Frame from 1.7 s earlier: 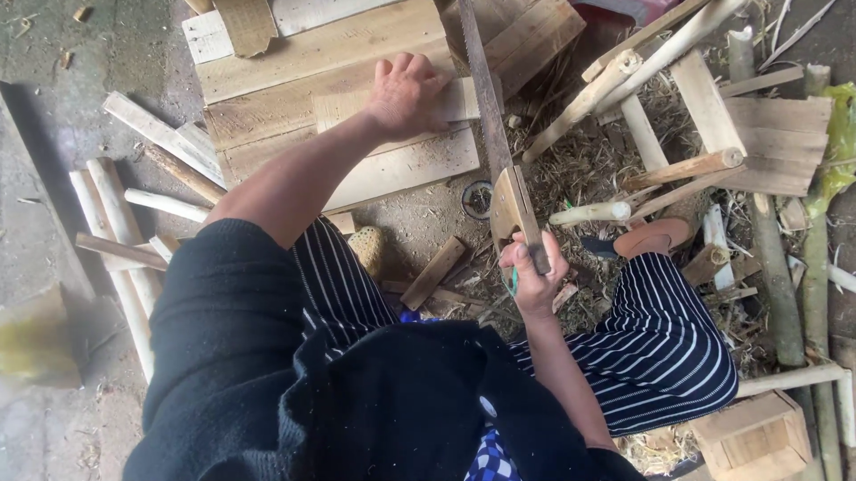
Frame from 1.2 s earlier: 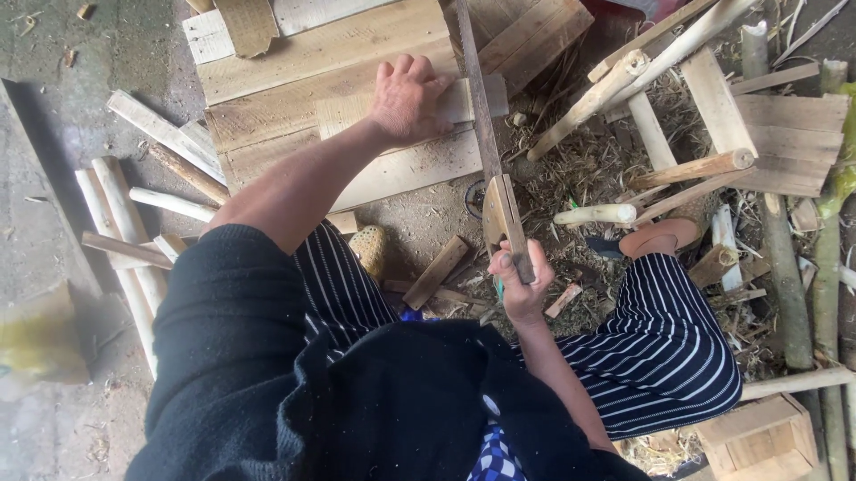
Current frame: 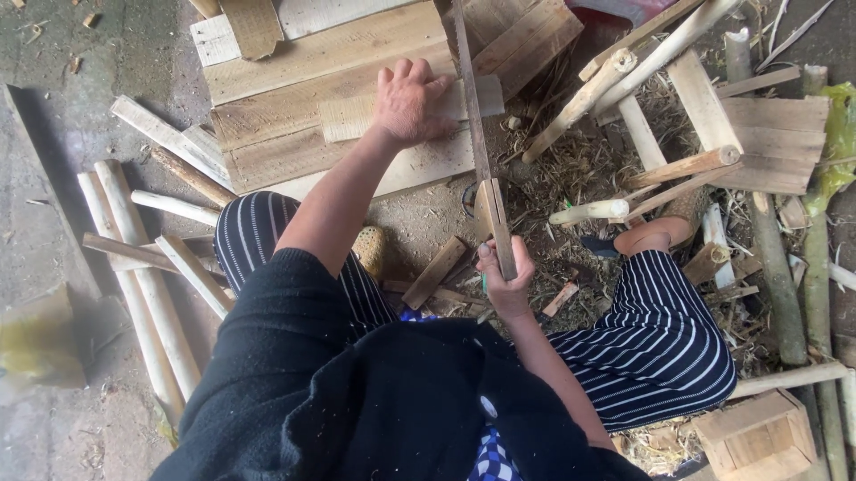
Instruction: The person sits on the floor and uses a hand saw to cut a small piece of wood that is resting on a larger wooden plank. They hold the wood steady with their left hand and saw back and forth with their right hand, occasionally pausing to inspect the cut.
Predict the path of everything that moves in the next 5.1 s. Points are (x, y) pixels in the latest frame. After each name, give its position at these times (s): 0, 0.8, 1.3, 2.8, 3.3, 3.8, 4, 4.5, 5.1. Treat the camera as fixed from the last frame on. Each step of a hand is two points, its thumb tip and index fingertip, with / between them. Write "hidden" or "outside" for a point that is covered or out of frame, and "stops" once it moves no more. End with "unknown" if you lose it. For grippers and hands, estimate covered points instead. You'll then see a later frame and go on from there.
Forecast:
hand saw with wooden handle: (481, 158) (489, 179) (493, 192) (575, 191) (564, 179) (562, 182) (558, 179) stops
short pale wooden slat: (411, 108) (414, 111) (413, 111) (456, 93) (458, 100) (456, 99) (434, 81) (432, 92) (419, 97)
left hand: (457, 126)/(451, 77) (460, 130)/(453, 80) (456, 126)/(451, 82) (491, 114)/(483, 53) (486, 119)/(490, 70) (485, 119)/(484, 60) (462, 98)/(459, 44) (475, 109)/(468, 61) (454, 117)/(451, 75)
right hand: (483, 247)/(489, 251) (493, 271)/(493, 279) (499, 287)/(504, 287) (593, 253)/(588, 256) (586, 247)/(578, 252) (586, 252)/(579, 250) (582, 252)/(576, 253) (585, 253)/(576, 251) (587, 252)/(575, 267)

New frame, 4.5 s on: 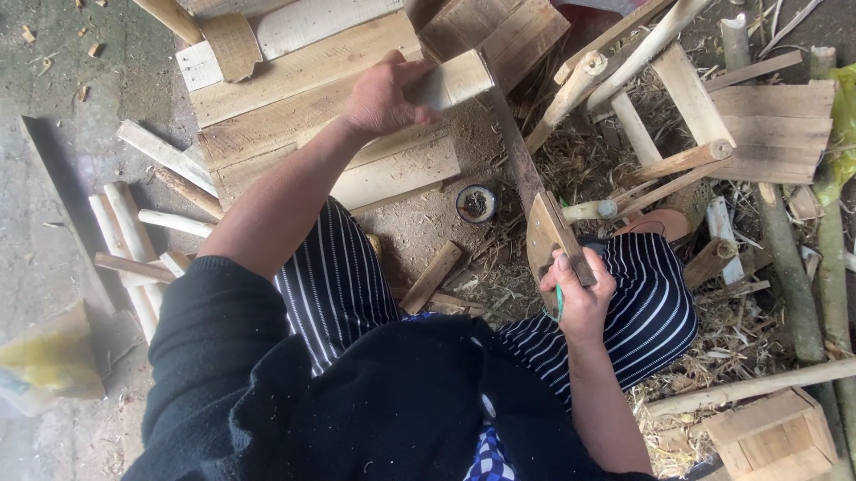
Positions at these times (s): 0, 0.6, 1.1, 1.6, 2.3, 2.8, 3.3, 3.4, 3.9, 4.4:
hand saw with wooden handle: (530, 183) (528, 182) (534, 177) (538, 178) (541, 179) (545, 180) (541, 179) (540, 178) (524, 172) (479, 157)
short pale wooden slat: (401, 104) (393, 109) (390, 107) (380, 107) (389, 117) (380, 96) (384, 113) stops
left hand: (443, 119)/(437, 71) (429, 126)/(424, 85) (422, 127)/(414, 85) (408, 83)/(417, 89) (422, 116)/(437, 104) (413, 82)/(422, 88) (410, 93)/(421, 83) (411, 93)/(417, 89) (425, 130)/(428, 87) (430, 135)/(428, 84)
right hand: (560, 257)/(554, 254) (560, 256)/(552, 271) (563, 262)/(558, 255) (566, 264)/(561, 257) (571, 268)/(565, 260) (576, 271)/(569, 264) (572, 270)/(565, 263) (572, 271)/(565, 262) (554, 268)/(548, 258) (506, 254)/(499, 248)

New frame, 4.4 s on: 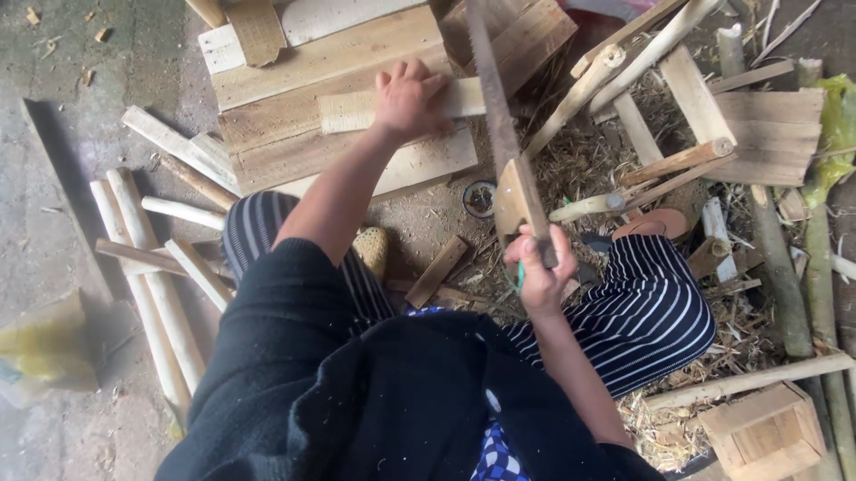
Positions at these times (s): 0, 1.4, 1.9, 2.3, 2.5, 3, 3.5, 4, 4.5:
hand saw with wooden handle: (506, 144) (473, 150) (472, 149) (478, 166) (482, 189) (469, 130) (481, 199) (473, 161) (480, 164)
right hand: (531, 240)/(521, 235) (481, 244)/(484, 241) (480, 241)/(482, 242) (483, 260)/(483, 260) (490, 286)/(491, 282) (475, 216)/(476, 220) (488, 297)/(491, 289) (472, 259)/(478, 259) (487, 255)/(488, 257)

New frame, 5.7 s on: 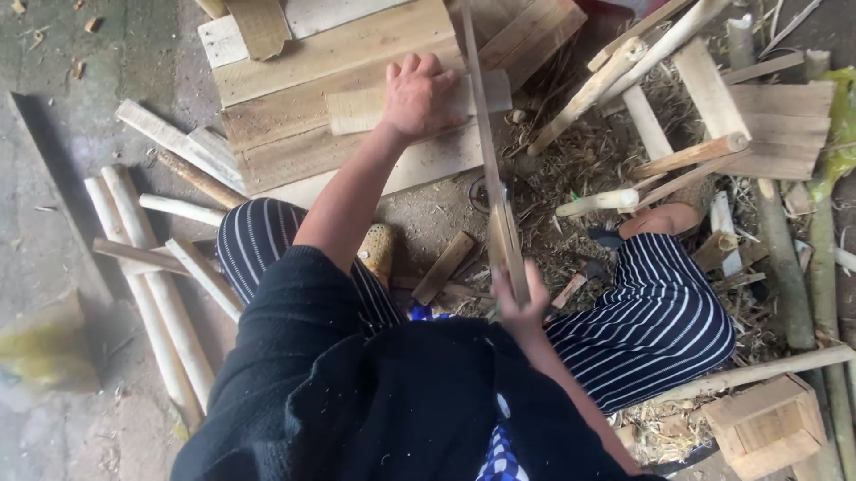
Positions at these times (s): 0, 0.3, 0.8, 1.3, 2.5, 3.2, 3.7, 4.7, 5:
hand saw with wooden handle: (492, 176) (496, 184) (578, 163) (582, 186) stops
short pale wooden slat: (417, 103) (418, 103) (418, 103) (417, 107) (418, 107) (447, 106) (482, 155) (486, 137) (473, 102)
left hand: (460, 118)/(456, 76) (463, 124)/(457, 76) (461, 119)/(455, 70) (451, 91)/(449, 90) (457, 99)/(466, 89) (486, 103)/(479, 93) (503, 128)/(526, 141) (497, 92)/(527, 117) (478, 59)/(514, 67)
right hand: (495, 274)/(498, 271) (501, 279)/(504, 287) (607, 256)/(598, 257) (616, 257)/(606, 257) (620, 260)/(605, 259) stops

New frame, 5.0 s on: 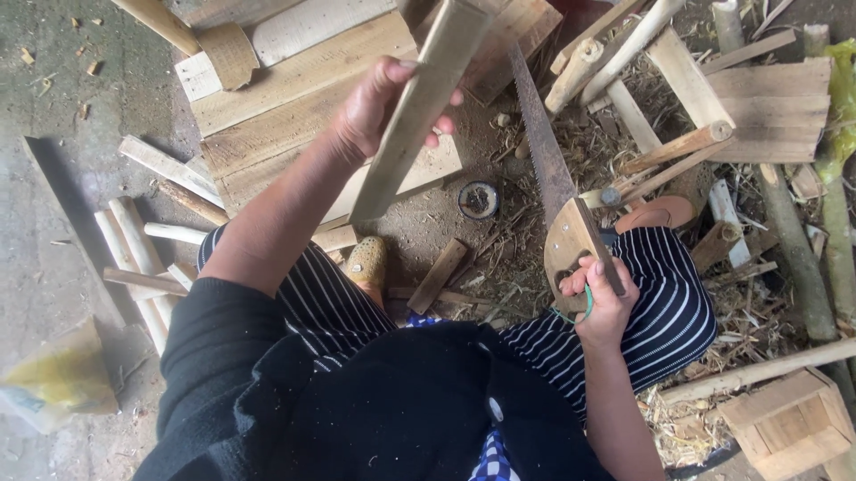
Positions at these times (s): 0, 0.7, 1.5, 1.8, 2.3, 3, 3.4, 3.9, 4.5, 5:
hand saw with wooden handle: (558, 187) (552, 187) (483, 149) (468, 152) (460, 156) (461, 170) (462, 171) (463, 171) (460, 164) (458, 160)
short pale wooden slat: (419, 114) (400, 121) (390, 121) stops
left hand: (415, 73)/(458, 76) (444, 121)/(448, 102) (433, 127)/(422, 87) (437, 123)/(427, 86) stops
right hand: (596, 264)/(582, 263) (591, 263)/(578, 261) (506, 247)/(500, 253) (488, 242)/(485, 238) (477, 250)/(478, 244) (467, 261)/(469, 268) (471, 263)/(476, 263) (476, 263)/(481, 263) (471, 254)/(478, 254) (468, 249)/(471, 255)

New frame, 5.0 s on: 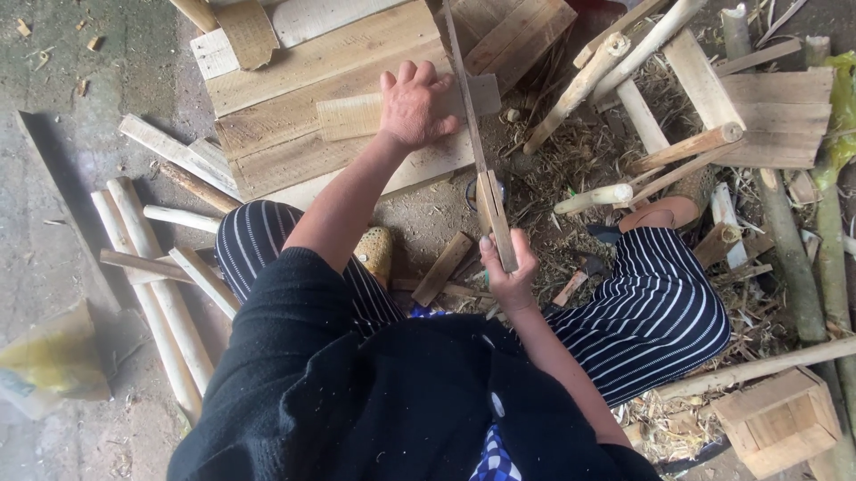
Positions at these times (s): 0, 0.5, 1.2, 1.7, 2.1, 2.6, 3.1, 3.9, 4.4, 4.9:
hand saw with wooden handle: (479, 152) (485, 168) (479, 143) (491, 201) (486, 140) (487, 152) (484, 151) (481, 160) (486, 194) (478, 148)
right hand: (486, 242)/(489, 249) (494, 258)/(494, 264) (486, 232)/(488, 242) (501, 295)/(506, 294) (502, 220)/(502, 227) (504, 243)/(504, 242) (496, 242)/(499, 240) (491, 252)/(495, 250) (492, 286)/(499, 286) (481, 240)/(481, 240)

